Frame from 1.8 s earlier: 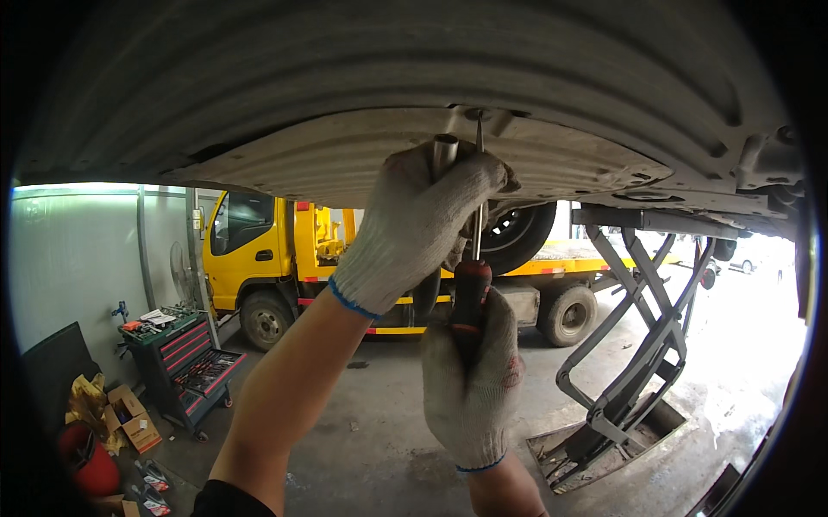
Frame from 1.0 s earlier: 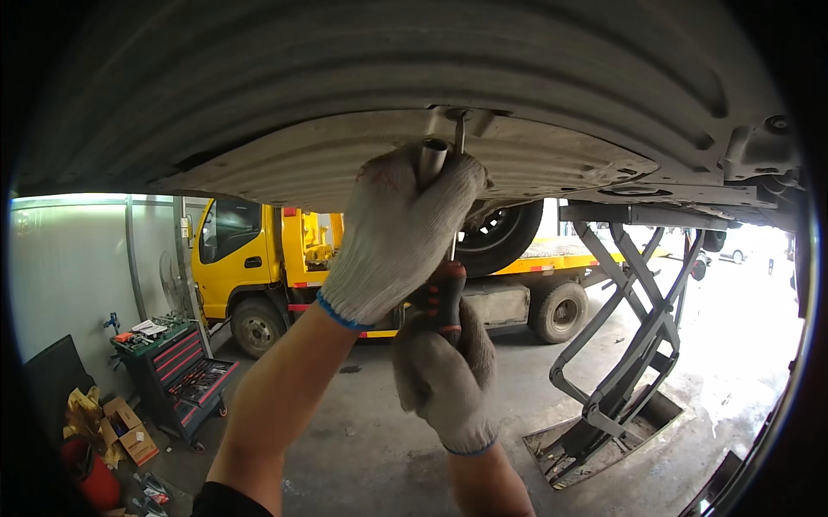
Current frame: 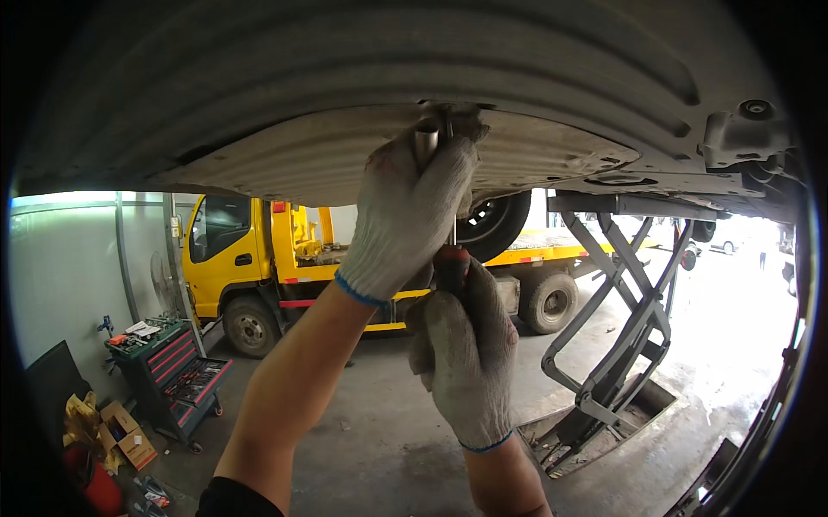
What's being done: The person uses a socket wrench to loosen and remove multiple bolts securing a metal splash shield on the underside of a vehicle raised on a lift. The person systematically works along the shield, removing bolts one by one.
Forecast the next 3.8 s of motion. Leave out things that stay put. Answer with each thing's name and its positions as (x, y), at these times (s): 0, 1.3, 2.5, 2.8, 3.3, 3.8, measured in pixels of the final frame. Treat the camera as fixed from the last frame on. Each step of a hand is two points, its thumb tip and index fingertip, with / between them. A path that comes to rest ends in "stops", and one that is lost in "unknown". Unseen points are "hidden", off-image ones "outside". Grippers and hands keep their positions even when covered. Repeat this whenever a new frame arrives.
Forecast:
red and black flathead screwdriver: (452, 252) (477, 257) (478, 360) (457, 463) hidden hidden
socket wrench with black handle: (426, 147) (471, 137) (416, 426) (409, 450) hidden hidden
left hand: (459, 144)/(464, 166) (502, 150)/(493, 144) (449, 250)/(453, 218) (416, 422)/(424, 426) (415, 488)/(425, 484) (443, 456)/(456, 457)
right hand: (448, 292)/(437, 259) (455, 294)/(483, 270) (469, 390)/(470, 384) (449, 475)/(452, 467) (446, 495)/(449, 496) (461, 468)/(465, 467)

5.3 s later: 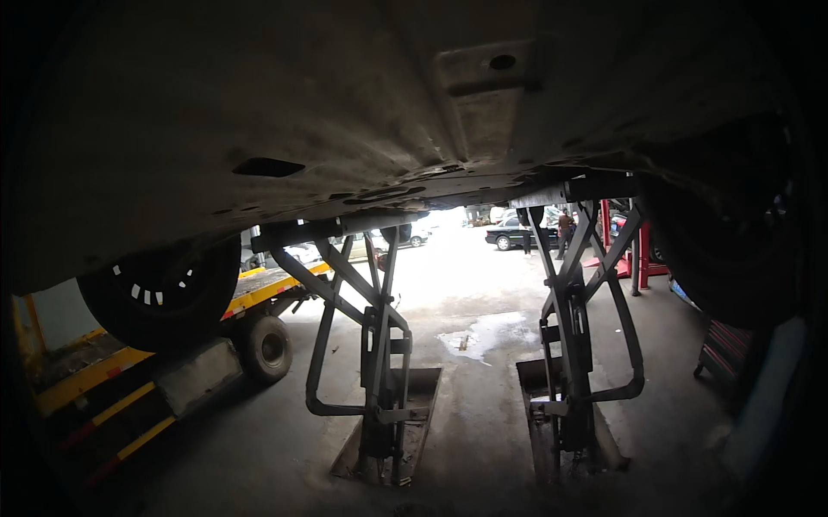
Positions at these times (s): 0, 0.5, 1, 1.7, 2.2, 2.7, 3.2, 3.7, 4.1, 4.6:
red and black flathead screwdriver: hidden (644, 317) (587, 245) (602, 176) (608, 131) (632, 99) (620, 304) (529, 411) (462, 412) (435, 414)
socket wrench with black handle: hidden (484, 260) (464, 151) (448, 137) (471, 122) (479, 119) (470, 309) (436, 342) (409, 367) (377, 394)
left hand: (421, 506)/(430, 509) (545, 229)/(559, 216) (530, 120)/(544, 142) (501, 111)/(517, 124) (507, 102)/(518, 114) (538, 94)/(530, 131) (511, 132)/(525, 138) (448, 313)/(461, 291) (423, 327)/(433, 290) (375, 315)/(385, 269)
right hand: outside (622, 389)/(657, 324) (575, 338)/(594, 249) (701, 345)/(679, 166) (765, 272)/(683, 34) (771, 224)/outside (614, 411)/(643, 297) (539, 467)/(551, 399) (493, 462)/(479, 406) (471, 455)/(456, 398)

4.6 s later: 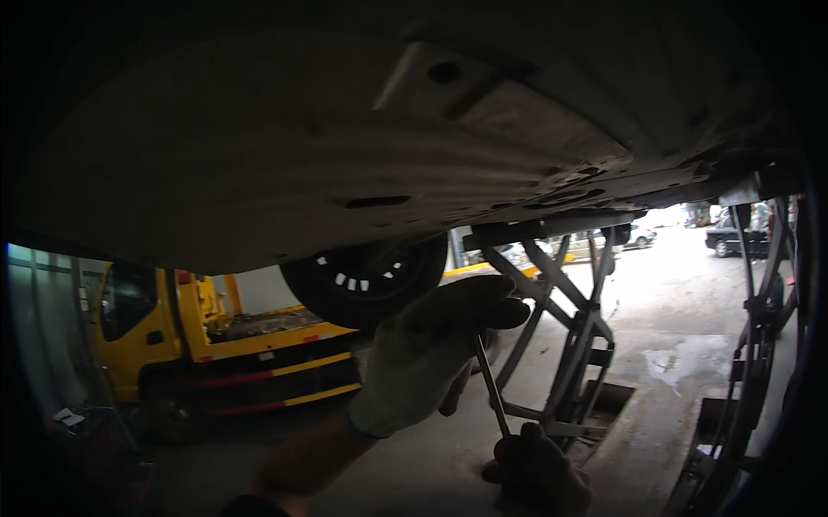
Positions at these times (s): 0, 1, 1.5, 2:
red and black flathead screwdriver: (506, 434) (498, 425) (466, 477) outside
socket wrench with black handle: (450, 394) (385, 323) (407, 496) outside
left hand: (473, 326)/(495, 284) (435, 308)/(467, 248) (369, 424)/(401, 421) (406, 516)/(429, 511)
right hand: (521, 489)/(528, 427) (526, 477)/(521, 408) (447, 498)/(442, 487) outside

